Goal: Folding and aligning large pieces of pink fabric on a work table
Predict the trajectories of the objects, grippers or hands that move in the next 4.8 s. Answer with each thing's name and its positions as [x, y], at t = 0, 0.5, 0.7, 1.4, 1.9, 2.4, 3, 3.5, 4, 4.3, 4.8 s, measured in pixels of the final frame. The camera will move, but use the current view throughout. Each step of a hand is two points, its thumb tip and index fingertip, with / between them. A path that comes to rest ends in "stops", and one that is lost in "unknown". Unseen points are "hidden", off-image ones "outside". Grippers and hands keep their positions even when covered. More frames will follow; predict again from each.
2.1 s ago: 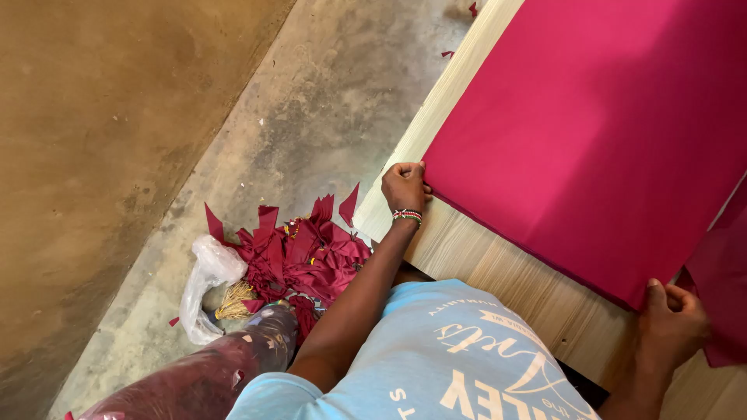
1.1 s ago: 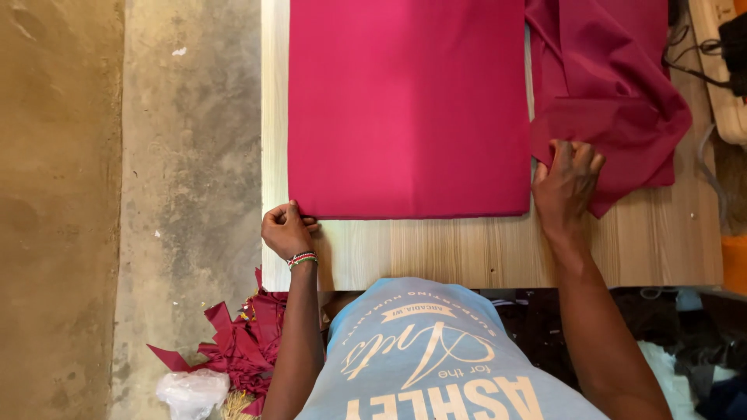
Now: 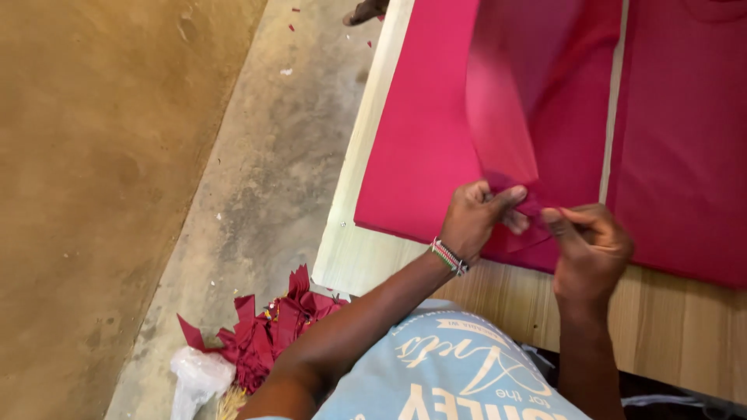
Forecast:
pink fabric piece: [519, 82] [625, 101] [604, 47] [496, 100] [497, 126] [488, 129] [474, 135] [481, 137] [497, 129] stops
pink fabric piece: [683, 140] [683, 140] [683, 140] [683, 140] [683, 140] [683, 140] [683, 140] [683, 140] [681, 142] [702, 153] [711, 96]
left hand: [523, 195]/[504, 208] [575, 149]/[576, 123] [618, 71]/[577, 88] [329, 152]/[329, 148] [365, 212]/[371, 214] [375, 208]/[375, 209] [366, 214]/[368, 217] [362, 213]/[363, 220] [355, 221]/[354, 225] [342, 230]/[342, 228] [428, 204]/[433, 201]
right hand: [548, 210]/[565, 219] [598, 194]/[635, 206] [559, 209]/[552, 207] [619, 180]/[611, 178] [682, 227]/[681, 241] [652, 244]/[652, 251] [612, 250]/[617, 256] [612, 253]/[623, 262] [625, 246]/[632, 241] [632, 243]/[635, 244] [656, 212]/[660, 215]

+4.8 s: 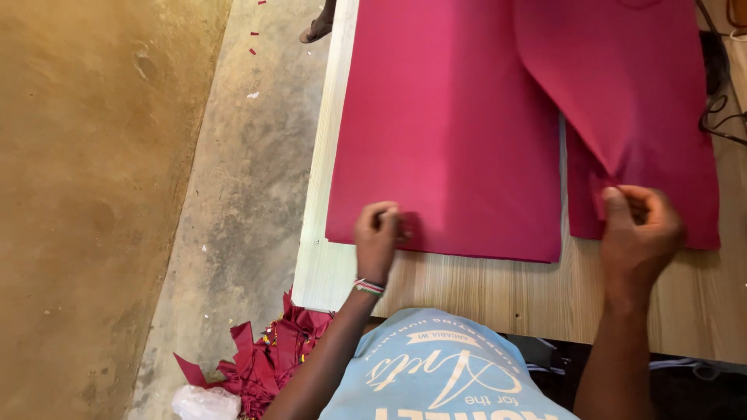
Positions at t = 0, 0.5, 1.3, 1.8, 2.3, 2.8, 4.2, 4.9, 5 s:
pink fabric piece: [613, 82] [413, 119] [427, 140] [426, 143] [435, 138] [441, 140] [426, 154] [440, 126] [440, 126]
pink fabric piece: [677, 163] [677, 163] [677, 163] [677, 163] [677, 163] [677, 163] [677, 163] [593, 134] [596, 127]
left hand: [393, 211]/[397, 208] [416, 184]/[412, 185] [337, 224]/[339, 226] [334, 225]/[336, 225] [333, 218]/[334, 218] [340, 223]/[344, 226] [331, 221]/[334, 233] [327, 230]/[329, 233] [325, 232]/[328, 234]
right hand: [609, 190]/[613, 192] [468, 195]/[477, 193] [575, 226]/[580, 229] [575, 228]/[580, 231] [578, 228]/[583, 231] [579, 241]/[583, 244] [559, 243]/[571, 251] [587, 218]/[600, 213] [594, 216]/[600, 211]

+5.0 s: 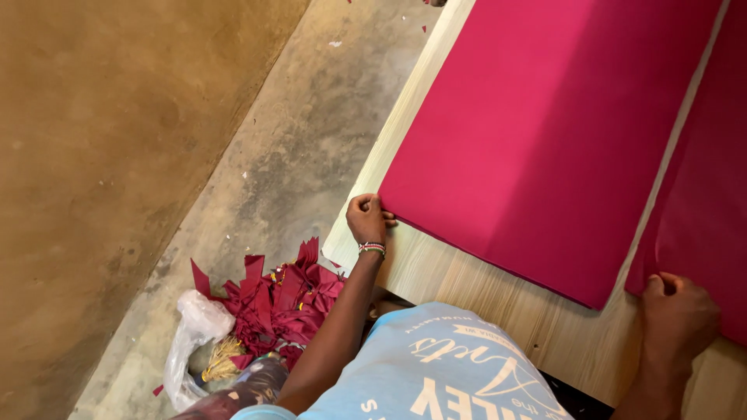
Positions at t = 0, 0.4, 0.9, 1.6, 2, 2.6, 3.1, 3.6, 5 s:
pink fabric piece: [710, 187] outside outside outside outside outside outside outside [565, 152]
left hand: [375, 197]/[377, 200] [373, 191]/[374, 187] [623, 213]/[611, 210] [598, 224]/[597, 222] [593, 226]/[591, 224] [597, 227]/[592, 224] [559, 209]/[555, 204] [728, 171]/[734, 181] [423, 196]/[419, 207]
right hand: [656, 279]/[664, 276] [691, 268]/[701, 267] [626, 228]/[639, 236] [596, 238]/[603, 233] [591, 243]/[596, 238] [593, 241]/[601, 241] outside [716, 239]/[653, 188] [726, 323]/[711, 337]

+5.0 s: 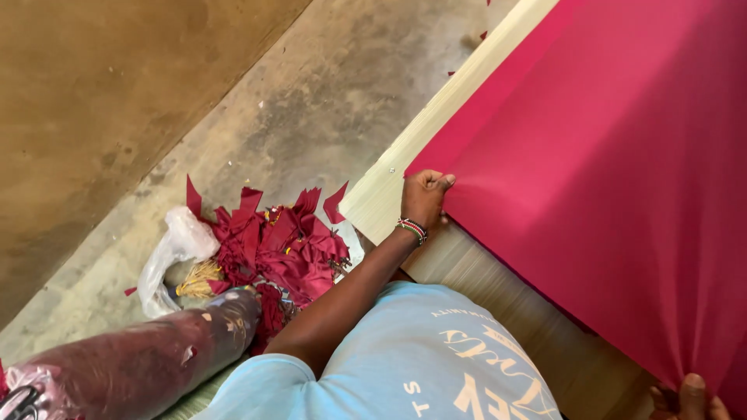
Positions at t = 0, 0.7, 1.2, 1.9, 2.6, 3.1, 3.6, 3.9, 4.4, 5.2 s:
pink fabric piece: [619, 175] [594, 163] [585, 156] [599, 160] [599, 160] [599, 160] hidden hidden hidden hidden
pink fabric piece: outside outside outside outside outside outside [668, 175] [637, 177] [635, 177] outside
left hand: [453, 176]/[445, 186] [426, 168]/[423, 175] [421, 165]/[419, 174] [406, 173]/[400, 173] [414, 175]/[417, 173] [597, 235]/[598, 224] [451, 164]/[448, 173] [426, 168]/[425, 177] [417, 170]/[415, 178] [412, 164]/[410, 172]
right hand: [696, 376]/[675, 383] [641, 343]/[637, 346] [607, 331]/[606, 337] [636, 320]/[661, 328] [698, 344]/[703, 341] [588, 241]/[591, 242] [650, 309]/[656, 315] [626, 329]/[629, 336] [610, 329]/[612, 338] [635, 314]/[671, 328]

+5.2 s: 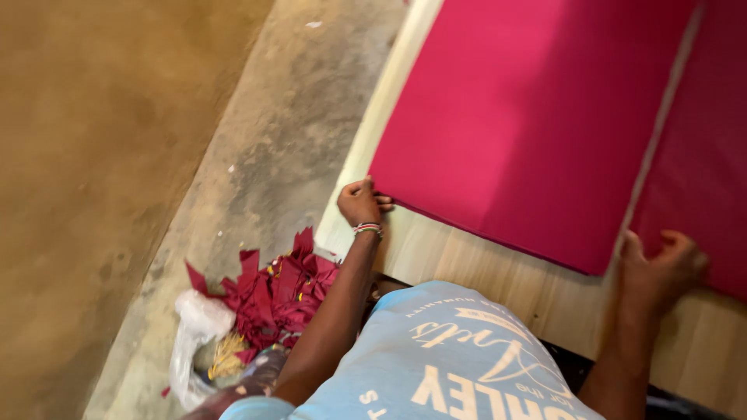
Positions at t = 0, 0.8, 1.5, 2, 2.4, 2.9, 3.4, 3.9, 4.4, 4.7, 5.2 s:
pink fabric piece: [700, 157] outside [590, 61] [721, 5] [652, 10] [566, 100] [522, 102] [503, 109] [489, 114] [483, 109] [517, 106]
left hand: [367, 176]/[369, 185] [369, 186]/[369, 183] [576, 159]/[563, 175] outside/[732, 121] [660, 69]/[680, 53] [430, 161]/[414, 179] [395, 170]/[394, 177] [379, 171]/[381, 174] [375, 171]/[375, 180] [376, 172]/[372, 184] [368, 178]/[366, 185]
right hand: [631, 238]/[669, 238] [677, 240]/[685, 241] [620, 195]/[634, 193] [696, 209]/[725, 207] [663, 140]/[689, 124] [700, 289]/[717, 245] [682, 260]/[689, 263] [658, 260]/[666, 259] [623, 257]/[625, 266] [617, 258]/[627, 264] [644, 237]/[663, 237]

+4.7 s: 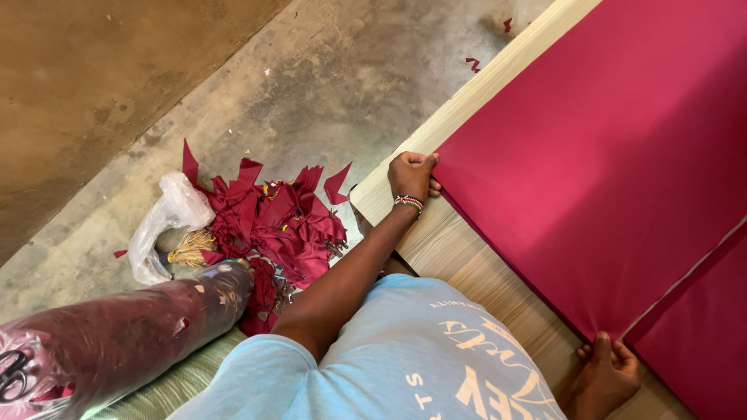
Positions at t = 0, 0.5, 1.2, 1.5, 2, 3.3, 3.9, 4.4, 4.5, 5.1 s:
pink fabric piece: [601, 152] [646, 170] [646, 170] [646, 170] [646, 170] [646, 170] [646, 170] hidden hidden hidden
pink fabric piece: [700, 338] [700, 338] outside outside [739, 270] outside [629, 141] [653, 177] [648, 170] [602, 157]
left hand: [438, 154]/[428, 163] [424, 154]/[418, 160] [446, 161]/[448, 158] [449, 166]/[447, 164] [437, 164]/[440, 166] [552, 203]/[546, 195] [516, 162]/[519, 158] [459, 160]/[448, 174] [450, 166]/[446, 175] [434, 164]/[431, 171]
right hand: [609, 334]/[613, 343] [639, 326]/[656, 334] [687, 344]/[690, 355] [672, 338]/[675, 344] [681, 341]/[683, 351] [707, 303]/[705, 307] [613, 251]/[625, 250] [642, 339]/[642, 343] [632, 338]/[633, 343] [610, 332]/[609, 343]

